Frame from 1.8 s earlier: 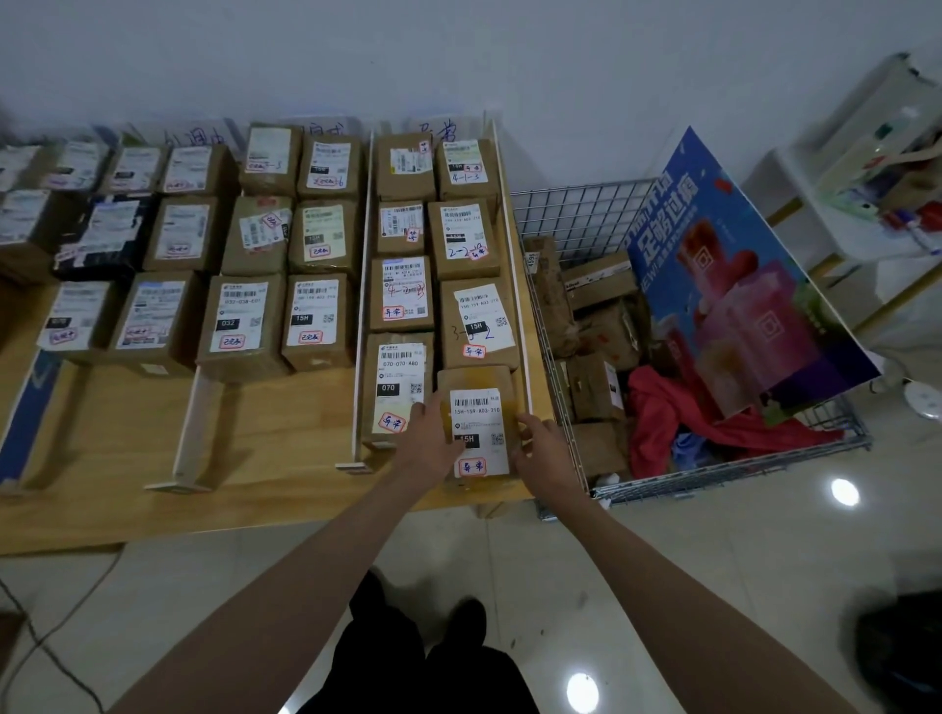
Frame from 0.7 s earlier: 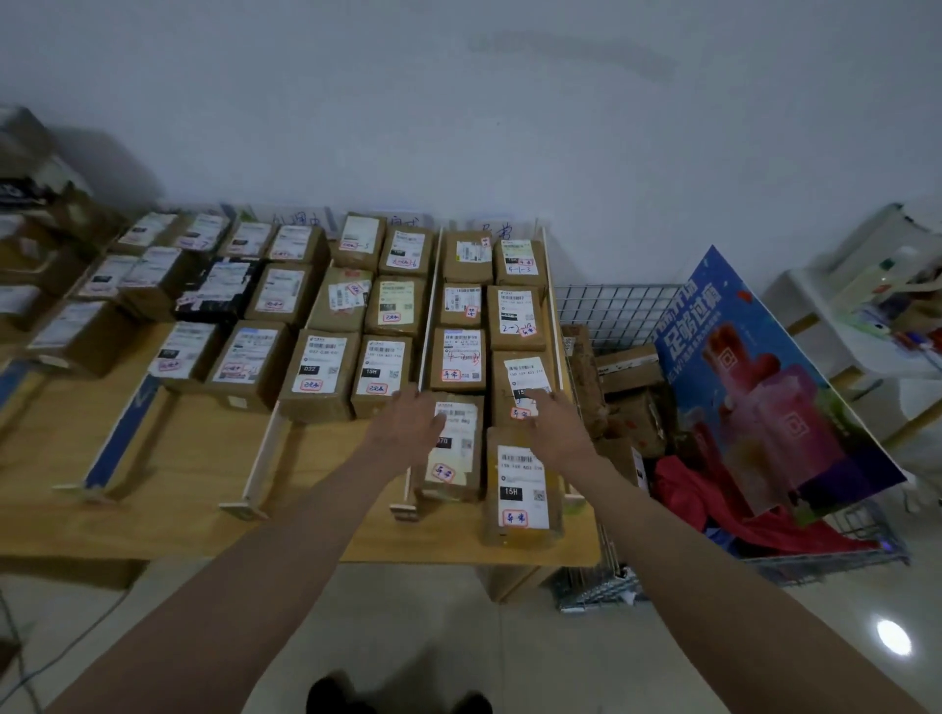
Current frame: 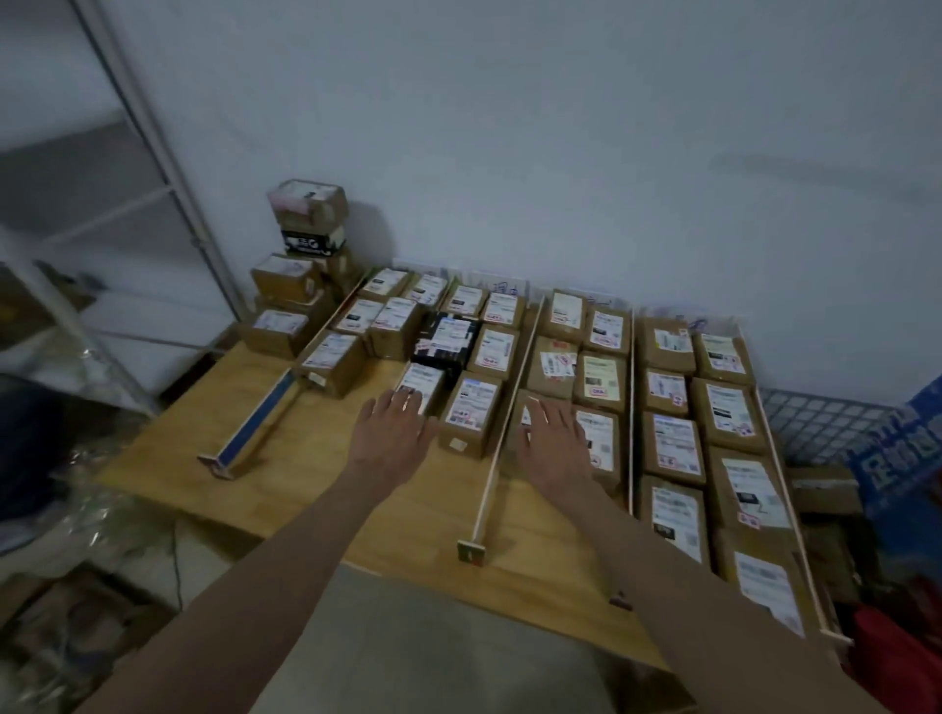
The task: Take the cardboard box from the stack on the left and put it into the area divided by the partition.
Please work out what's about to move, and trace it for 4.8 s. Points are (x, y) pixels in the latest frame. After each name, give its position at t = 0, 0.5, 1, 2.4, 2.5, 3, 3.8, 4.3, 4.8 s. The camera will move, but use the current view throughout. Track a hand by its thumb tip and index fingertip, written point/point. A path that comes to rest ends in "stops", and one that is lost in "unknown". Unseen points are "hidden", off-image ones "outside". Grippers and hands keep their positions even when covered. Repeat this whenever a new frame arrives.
small cardboard box with blue-cornered label: (277, 330) (277, 330) (277, 330) (255, 347) (252, 349) (258, 355) (311, 316) (368, 345) (375, 366)
left hand: (431, 417)/(417, 394) (280, 394)/(271, 380) (224, 334)/(216, 325) (236, 339)/(227, 320) (236, 341)/(221, 323) (240, 338)/(240, 346) (291, 296)/(293, 308) (357, 324)/(356, 337) (368, 351)/(352, 358)
right hand: (521, 421)/(530, 398) (362, 383)/(372, 364) (300, 338)/(311, 328) (249, 350)/(250, 349) (247, 350)/(248, 349) (256, 336)/(261, 334) (339, 315)/(349, 304) (403, 338)/(410, 328) (409, 355)/(416, 342)

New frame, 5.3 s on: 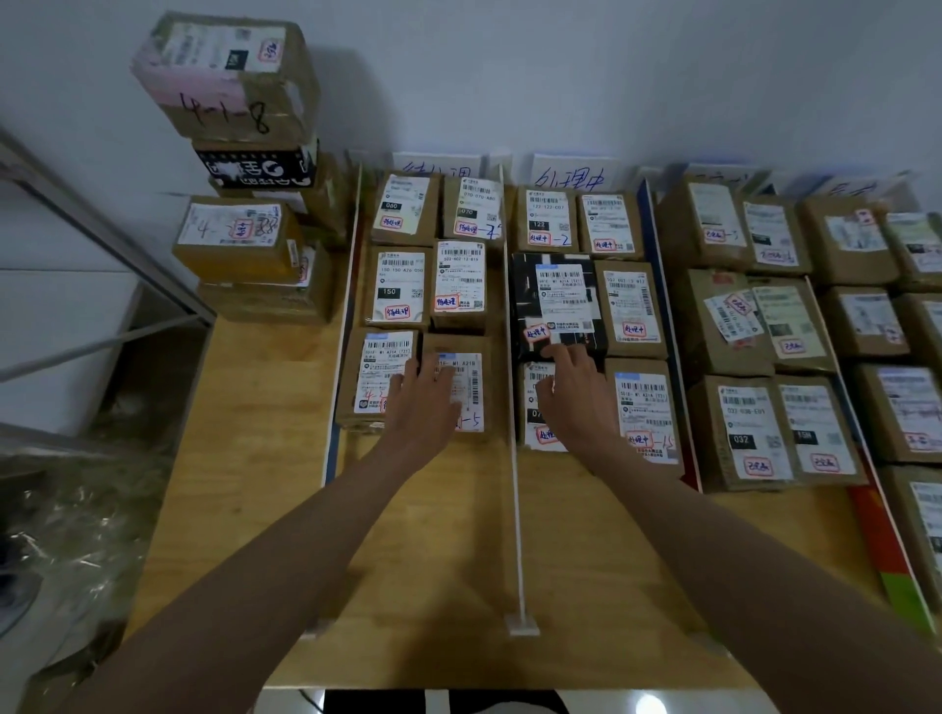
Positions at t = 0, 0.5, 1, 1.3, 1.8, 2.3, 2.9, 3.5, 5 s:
small yellow-taped cardboard box: (238, 238) (238, 238) (238, 238) (238, 238) (238, 238) (234, 250) (247, 271) (295, 296) (580, 529)
left hand: (457, 399)/(448, 366) (449, 382)/(439, 344) (244, 350)/(224, 314) (164, 322)/(149, 286) (172, 262)/(161, 232) (188, 241)/(170, 212) (192, 259)/(186, 220) (198, 270)/(208, 242) (488, 538)/(467, 488)
right hand: (550, 379)/(548, 349) (548, 381)/(544, 348) (413, 341)/(414, 304) (327, 328)/(335, 293) (272, 284)/(277, 254) (247, 268)/(260, 238) (245, 269)/(271, 275) (306, 301)/(322, 319) (603, 552)/(602, 558)

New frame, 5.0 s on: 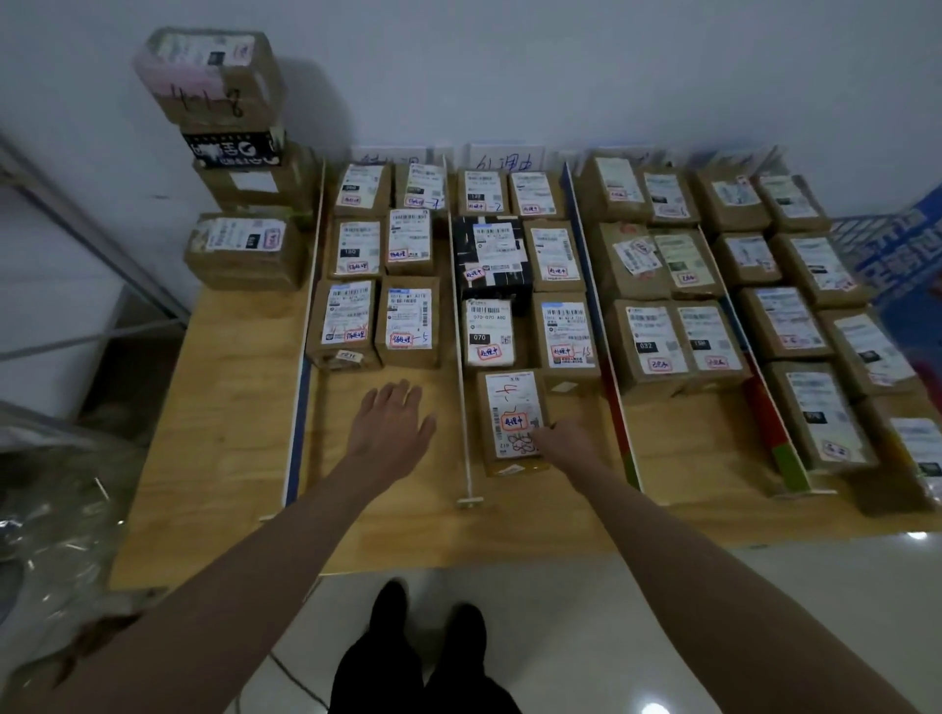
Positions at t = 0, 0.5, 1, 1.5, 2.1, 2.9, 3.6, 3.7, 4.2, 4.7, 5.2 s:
cardboard box with pink patch marked 4-1-8: (210, 77) (210, 77) (210, 77) (210, 77) (210, 77) (215, 74) (217, 99) (216, 96) (226, 78) (306, 182) (363, 254)
left hand: (432, 413)/(416, 383) (428, 411)/(413, 384) (387, 353)/(373, 335) (250, 296)/(236, 281) (113, 182)/(111, 155) (145, 50)/(121, 23) (174, 52)/(135, 56) (182, 59)/(143, 56) (150, 17)/(162, 30) (189, 153)/(198, 155) (238, 227)/(247, 212)
right hand: (532, 430)/(534, 440) (519, 428)/(526, 438) (524, 352)/(528, 365) (404, 283)/(417, 254) (263, 207)/(286, 187) (243, 71)/(252, 49) (231, 57)/(255, 78) (228, 58)/(252, 83) (216, 50)/(253, 96) (293, 166)/(318, 200) (352, 247)/(378, 276)

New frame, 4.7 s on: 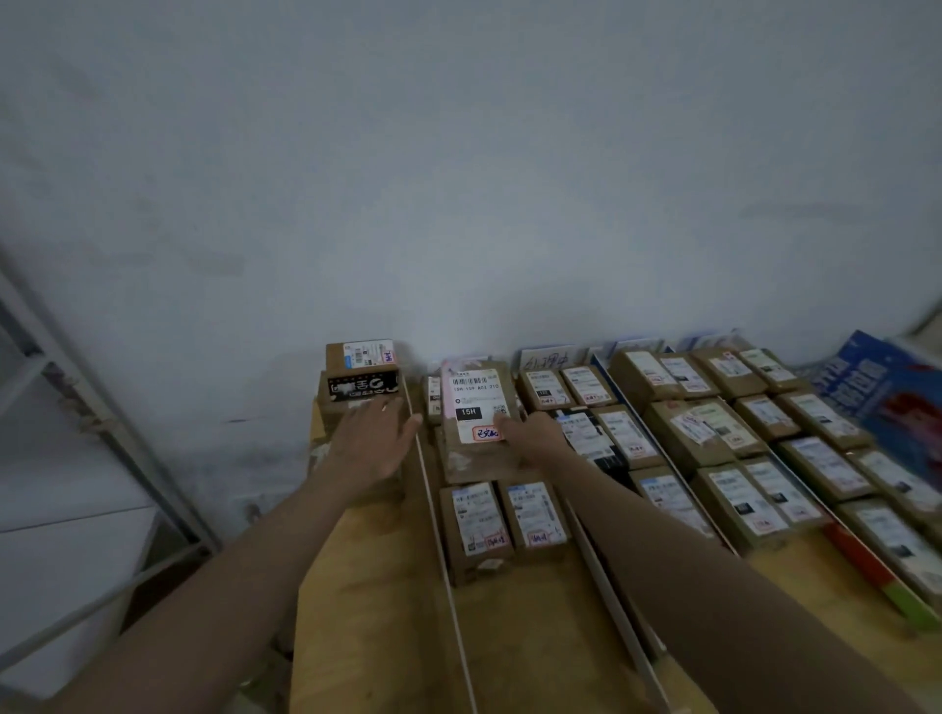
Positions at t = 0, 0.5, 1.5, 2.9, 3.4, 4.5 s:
cardboard box with pink patch marked 4-1-8: (478, 415) (548, 474) (912, 610) (810, 603) stops
left hand: (417, 412)/(402, 408) (475, 471)/(456, 452) (835, 602)/(784, 567) (791, 609)/(750, 595) (799, 599)/(753, 581) (626, 570)/(583, 548)
right hand: (497, 411)/(508, 433) (573, 475)/(584, 494) outside (849, 611)/(853, 622) (843, 598)/(850, 611) (712, 494)/(685, 462)

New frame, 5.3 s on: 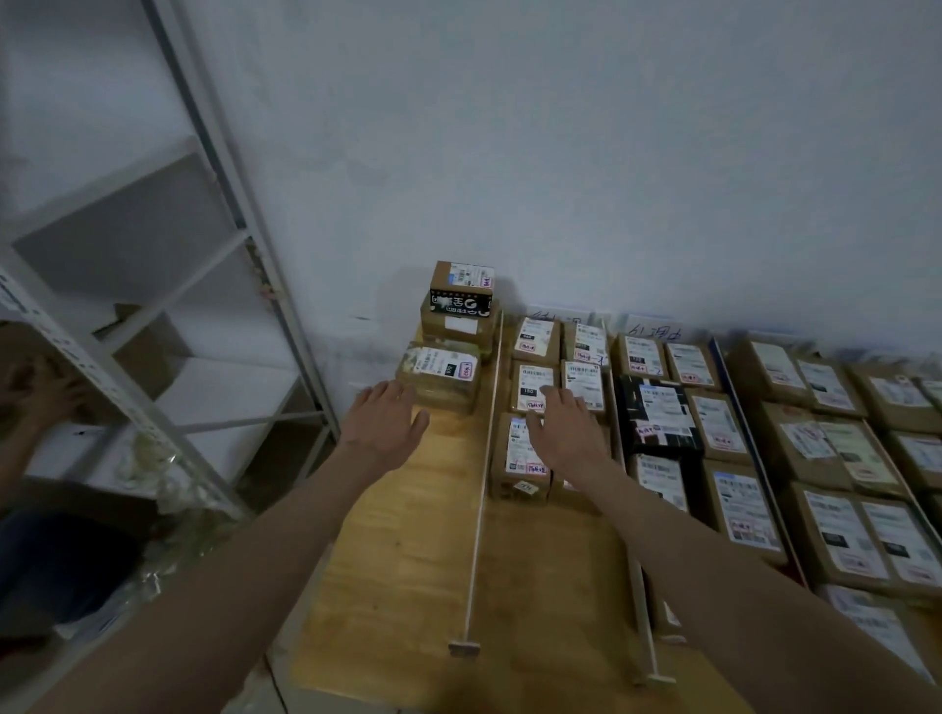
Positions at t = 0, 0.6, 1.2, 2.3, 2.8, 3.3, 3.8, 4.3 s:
small cardboard box with black printed side: (462, 287) (462, 287) (466, 289) (454, 290) (467, 382) (506, 505) (527, 536) (516, 539)
left hand: (426, 406)/(412, 387) (446, 287)/(442, 270) (449, 293)/(446, 253) (456, 274)/(445, 289) (469, 366)/(460, 374) (507, 489)/(495, 505) (529, 524)/(503, 527) (519, 530)/(511, 494)
right hand: (532, 410)/(543, 387) (505, 294)/(509, 288) (491, 274)/(491, 277) (513, 286)/(518, 285) (546, 377)/(558, 364) (587, 496)/(598, 471) (616, 517)/(619, 502) (617, 521)/(621, 500)

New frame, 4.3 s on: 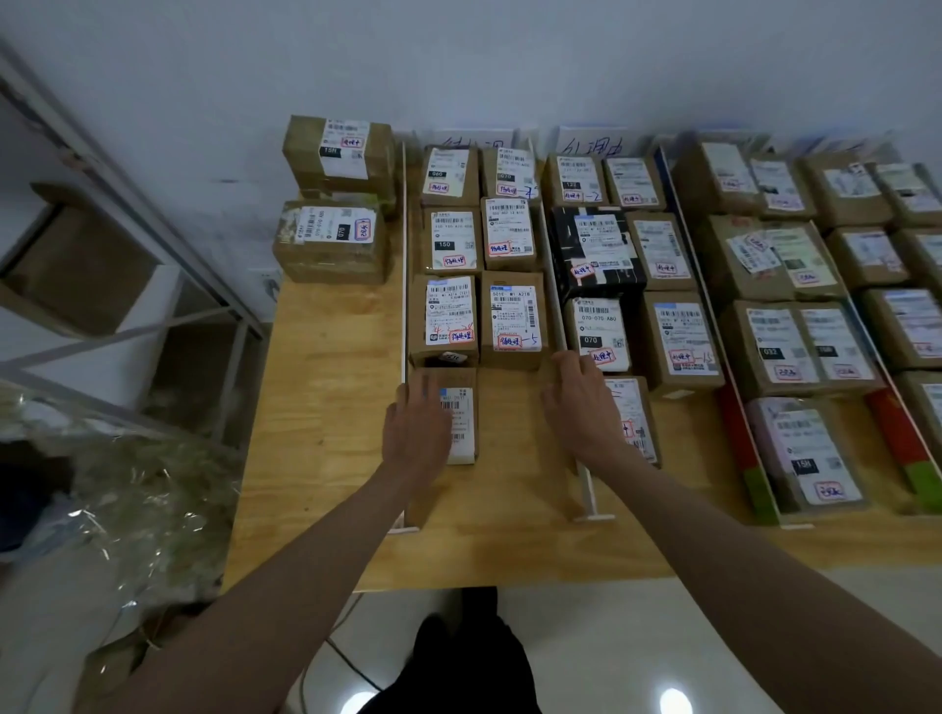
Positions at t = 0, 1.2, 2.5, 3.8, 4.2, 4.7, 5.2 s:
clear-taped cardboard box with 070 label: (333, 240) (333, 240) (327, 262) (350, 194) (427, 211) (544, 331) (780, 495)
left hand: (446, 410)/(432, 372) (271, 300)/(246, 274) (301, 260)/(291, 245) (286, 161)/(295, 169) (314, 191)/(316, 184) (434, 316)/(425, 293) (682, 491)/(647, 444)
right hand: (551, 382)/(555, 357) (451, 292)/(459, 252) (318, 290)/(313, 279) (353, 186)/(368, 207) (436, 213)/(451, 234) (570, 352)/(576, 366) (861, 556)/(846, 561)

